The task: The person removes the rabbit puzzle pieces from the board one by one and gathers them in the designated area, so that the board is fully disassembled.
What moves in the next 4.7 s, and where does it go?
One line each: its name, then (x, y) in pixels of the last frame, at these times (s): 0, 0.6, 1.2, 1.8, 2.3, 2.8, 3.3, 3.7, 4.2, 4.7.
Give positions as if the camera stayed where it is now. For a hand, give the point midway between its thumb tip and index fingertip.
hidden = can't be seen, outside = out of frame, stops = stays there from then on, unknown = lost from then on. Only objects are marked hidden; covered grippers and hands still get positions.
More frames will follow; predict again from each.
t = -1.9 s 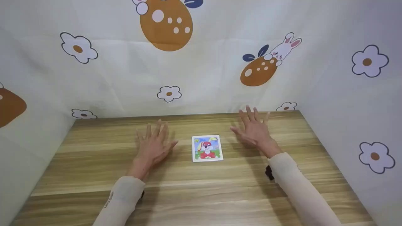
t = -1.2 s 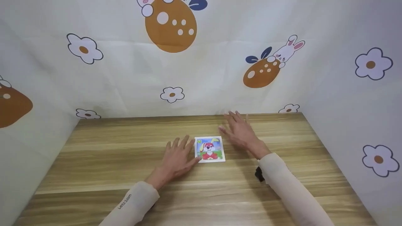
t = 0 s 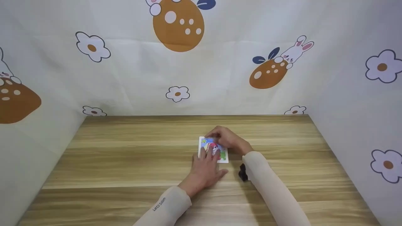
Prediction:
puzzle corner piece with green-yellow motif: (205, 142) (205, 142) (205, 142) (205, 142) (205, 141) (206, 141) (218, 132) (229, 134) (236, 139) (236, 140)
right hand: (209, 141) (209, 142) (209, 141) (207, 141) (204, 140) (204, 139) (217, 131) (227, 131) (234, 136) (234, 139)

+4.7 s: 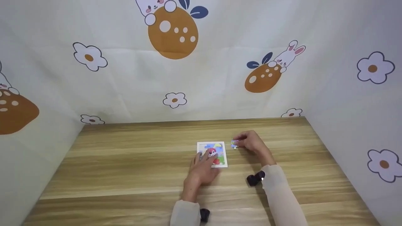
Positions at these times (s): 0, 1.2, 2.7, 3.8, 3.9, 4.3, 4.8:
right hand: (232, 143) (226, 140) (211, 141) (206, 147) stops

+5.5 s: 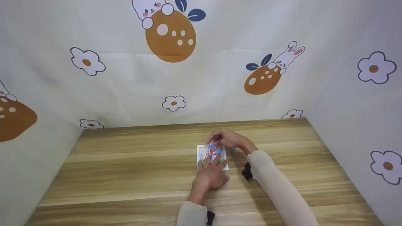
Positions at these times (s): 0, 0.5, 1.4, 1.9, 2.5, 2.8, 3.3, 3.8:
blue and red puzzle piece: (213, 148) (224, 144) (241, 146) (242, 147) stops
right hand: (209, 145) (221, 141) (239, 144) (241, 146) (237, 145) (227, 145) (218, 150) (215, 153)

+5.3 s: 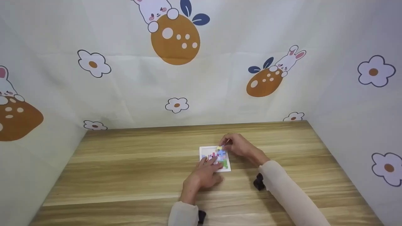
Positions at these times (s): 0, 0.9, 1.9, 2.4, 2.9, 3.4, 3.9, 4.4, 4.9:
blue and yellow puzzle corner piece: (221, 151) (237, 141) (257, 146) (257, 149) stops
right hand: (219, 149) (237, 138) (256, 143) (256, 149) (256, 150) (247, 141) (230, 145) (216, 145) (208, 149)

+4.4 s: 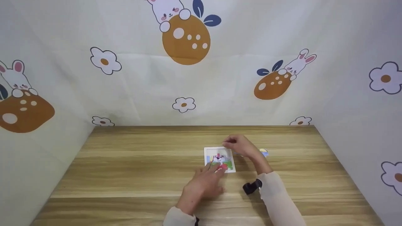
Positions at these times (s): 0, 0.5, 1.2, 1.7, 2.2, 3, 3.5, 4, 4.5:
puzzle edge piece with rabbit ear: (210, 159) (210, 159) (210, 159) (210, 159) (211, 158) (223, 147) (234, 151) (243, 158) (243, 160)
right hand: (221, 146) (213, 150) (212, 157) (212, 156) (211, 157) (224, 146) (236, 149) (243, 156) (244, 160)

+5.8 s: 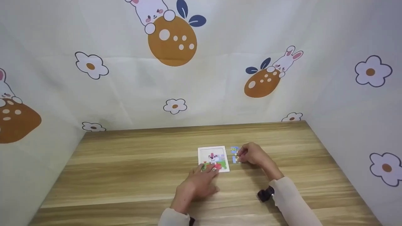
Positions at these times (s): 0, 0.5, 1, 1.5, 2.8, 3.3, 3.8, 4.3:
rabbit face puzzle piece: (213, 158) (213, 158) (213, 158) (213, 158) (213, 158) (212, 158) (223, 152) (238, 155)
left hand: (217, 180) (220, 180) (226, 181) (229, 183) stops
right hand: (237, 160) (234, 156) (221, 153) (213, 154) (211, 154) (210, 153) (222, 148) (237, 152)

